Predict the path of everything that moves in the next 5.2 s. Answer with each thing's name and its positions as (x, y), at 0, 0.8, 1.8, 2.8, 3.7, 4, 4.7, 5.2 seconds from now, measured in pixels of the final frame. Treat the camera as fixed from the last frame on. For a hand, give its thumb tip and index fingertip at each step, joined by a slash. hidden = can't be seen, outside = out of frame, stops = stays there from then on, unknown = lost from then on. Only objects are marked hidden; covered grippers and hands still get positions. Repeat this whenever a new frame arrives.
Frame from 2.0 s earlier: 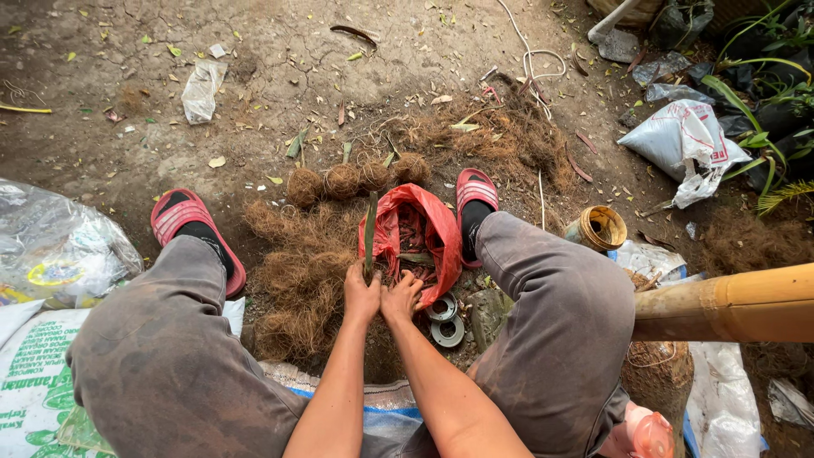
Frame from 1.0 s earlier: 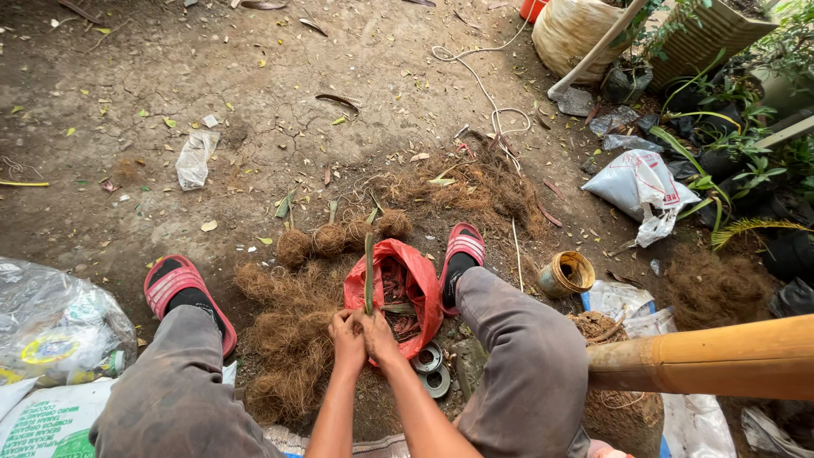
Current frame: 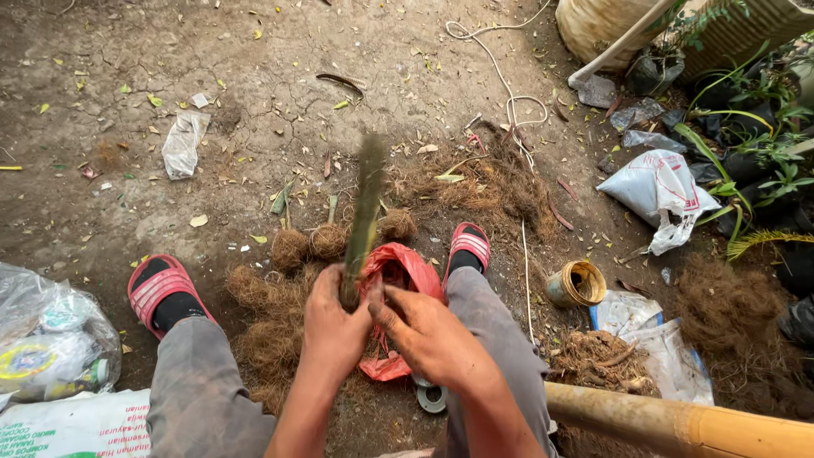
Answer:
green snake plant cutting with soil at its base: (362, 226) (355, 231) (376, 230) (330, 250) (336, 258) (333, 264) (339, 236) (340, 230)
left hand: (375, 290)/(355, 276) (363, 305)/(369, 281) (374, 311)/(368, 286) (364, 296)/(365, 287) (368, 302)/(361, 295) (371, 305)/(365, 297) (359, 289)/(359, 276) (363, 289)/(351, 270)
right hand: (372, 303)/(371, 299) (380, 322)/(371, 305) (380, 329)/(382, 304) (370, 324)/(367, 303) (356, 315)/(348, 294) (356, 319)/(353, 298) (340, 313)/(338, 305) (354, 283)/(354, 275)

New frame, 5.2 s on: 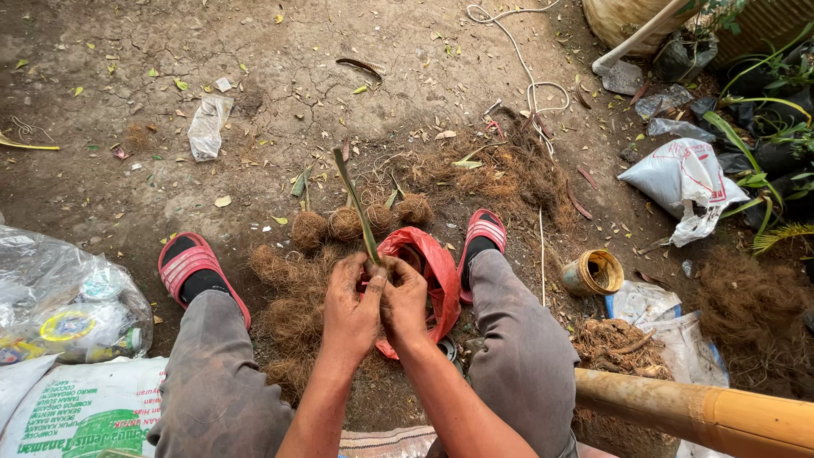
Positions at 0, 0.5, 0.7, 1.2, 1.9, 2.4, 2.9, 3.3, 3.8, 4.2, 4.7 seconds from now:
green snake plant cutting with soil at its base: (360, 214) (405, 221) (424, 219) (383, 215) (404, 206) (396, 216) (424, 212) (400, 213) (406, 209) (416, 214) (402, 212)
left hand: (380, 273)/(369, 254) (376, 268)/(372, 251) (383, 265)/(387, 248) (375, 266)/(356, 229) (377, 257)/(378, 231) (375, 257)/(379, 238) (371, 255)/(386, 244) (375, 257)/(391, 249) (375, 255)/(367, 234) (375, 255)/(372, 234) (367, 254)/(372, 235)
right hand: (371, 267)/(372, 260) (378, 265)/(370, 269) (408, 258)/(387, 253) (403, 258)/(394, 242) (389, 256)/(381, 253) (403, 259)/(387, 262) (399, 257)/(393, 258) (391, 245)/(376, 256) (394, 252)/(386, 255) (386, 254)/(390, 244) (378, 257)/(385, 263)

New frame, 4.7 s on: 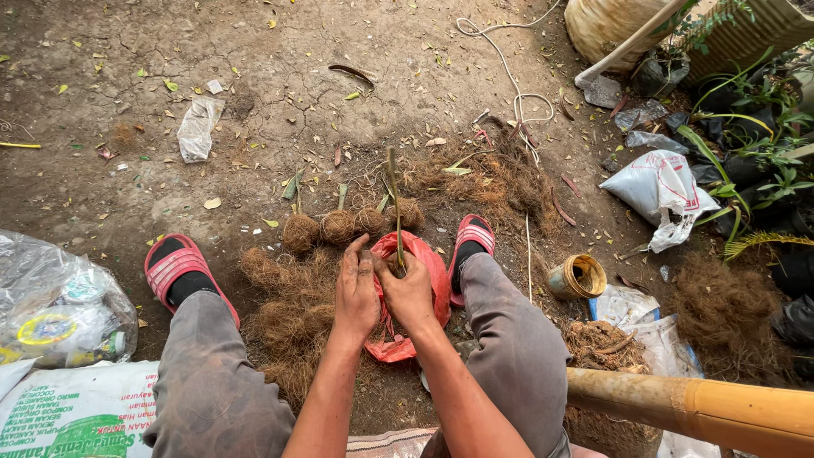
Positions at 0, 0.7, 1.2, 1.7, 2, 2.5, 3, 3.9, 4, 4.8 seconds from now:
green snake plant cutting with soil at its base: (397, 215) (375, 218) (373, 216) (385, 229) (370, 224) (363, 216) (380, 213) (369, 229) (374, 222) (396, 216)
left hand: (363, 255)/(367, 237) (366, 254)/(375, 240) (363, 253)/(374, 238) (367, 257)/(374, 241) (371, 252)/(379, 244) (382, 229)/(384, 247) (405, 258)/(401, 263) (401, 255)/(398, 263) (403, 251)/(398, 249) (409, 257)/(403, 247)
right hand: (373, 259)/(380, 265) (379, 266)/(375, 262) (374, 252)/(376, 270) (379, 256)/(379, 255) (382, 254)/(383, 268) (388, 261)/(392, 268) (398, 281)/(393, 273) (388, 278)/(387, 265) (386, 281)/(386, 277) (393, 270)/(390, 265)

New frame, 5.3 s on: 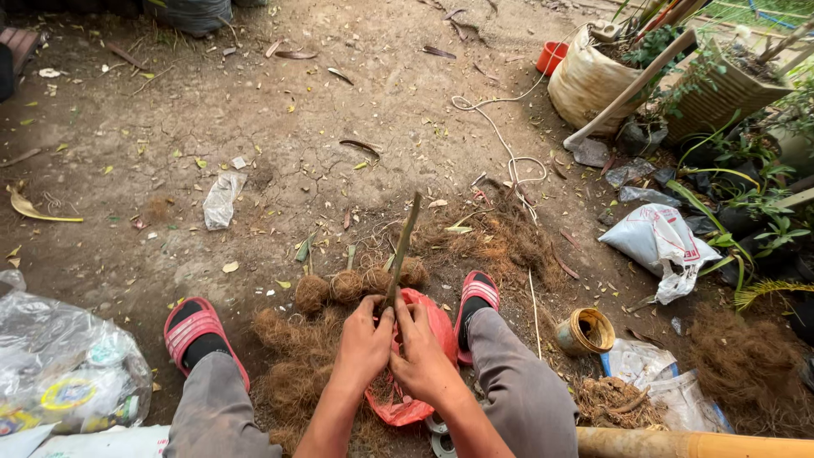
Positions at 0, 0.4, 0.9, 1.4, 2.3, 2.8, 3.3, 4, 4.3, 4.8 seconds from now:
green snake plant cutting with soil at its base: (402, 252) (372, 261) (385, 254) (403, 247) (400, 253) (403, 254) (400, 258) (397, 248) (401, 249) (412, 255)
left hand: (388, 309)/(383, 300) (357, 296)/(371, 299) (380, 304)/(387, 305) (389, 301)/(395, 295) (383, 303)/(389, 304) (375, 300)/(378, 298) (369, 302)/(382, 307) (384, 301)/(386, 299) (399, 303)/(377, 278) (400, 307)/(395, 281)
right hand: (390, 350)/(400, 291) (383, 349)/(389, 304) (388, 334)/(396, 310) (389, 331)/(397, 308) (387, 343)/(389, 310) (386, 345)/(389, 316) (385, 347)/(387, 316) (386, 342)/(389, 305) (390, 334)/(387, 297) (389, 322)/(389, 295)

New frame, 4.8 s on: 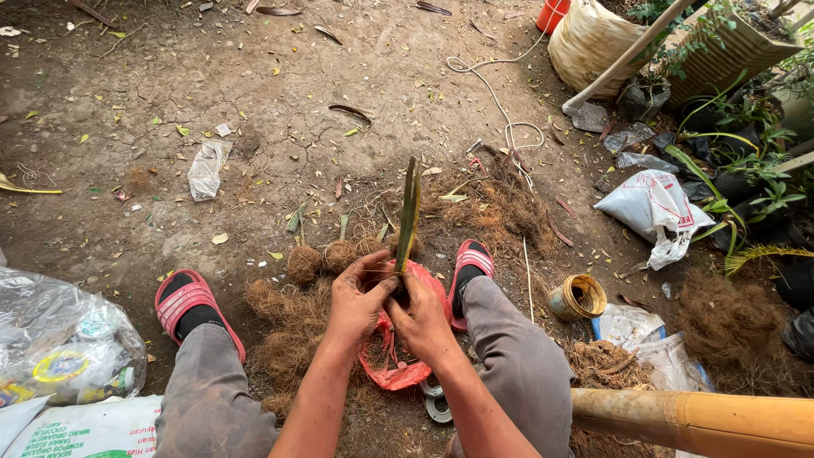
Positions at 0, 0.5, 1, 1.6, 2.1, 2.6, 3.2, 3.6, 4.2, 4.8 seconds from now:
green snake plant cutting with soil at its base: (407, 225) (409, 231) (416, 222) (412, 235) (404, 229) (408, 229) (366, 252) (373, 237) (390, 231) (383, 234)
left hand: (395, 278)/(389, 252) (383, 273)/(377, 258) (378, 269)/(386, 263) (380, 270)/(389, 265) (379, 269)/(392, 267) (378, 269)/(391, 268) (376, 269)/(394, 266) (391, 276)/(403, 271) (397, 273)/(404, 273) (401, 277)/(398, 273)
right hand: (384, 294)/(384, 267) (398, 289)/(396, 279) (402, 289)/(395, 274) (407, 286)/(400, 265) (414, 286)/(408, 262) (419, 278)/(402, 265) (407, 287)/(395, 286) (411, 289)/(394, 275) (403, 298)/(388, 277) (404, 290)/(394, 292)

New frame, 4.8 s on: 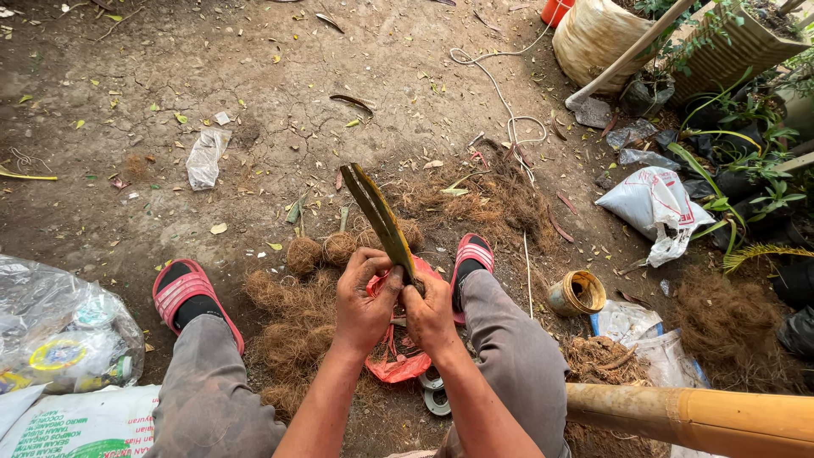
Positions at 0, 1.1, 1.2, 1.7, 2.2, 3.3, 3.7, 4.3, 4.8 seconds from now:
green snake plant cutting with soil at its base: (384, 228) (417, 223) (422, 226) (447, 220) (404, 194) (407, 190) (437, 193) (452, 222) (431, 213)
left hand: (402, 271)/(399, 267) (412, 282)/(409, 274) (414, 284)/(409, 276) (401, 278)/(413, 274) (393, 252)/(404, 244) (410, 275)/(420, 254) (407, 284)/(416, 258) (414, 294)/(431, 266) (414, 286)/(428, 262)
right hand: (405, 285)/(394, 286) (418, 287)/(400, 282) (421, 294)/(389, 278) (435, 284)/(413, 298) (419, 253)/(407, 269) (428, 271)/(409, 254) (425, 265)/(400, 258) (428, 266)/(400, 257) (434, 266)/(405, 264)

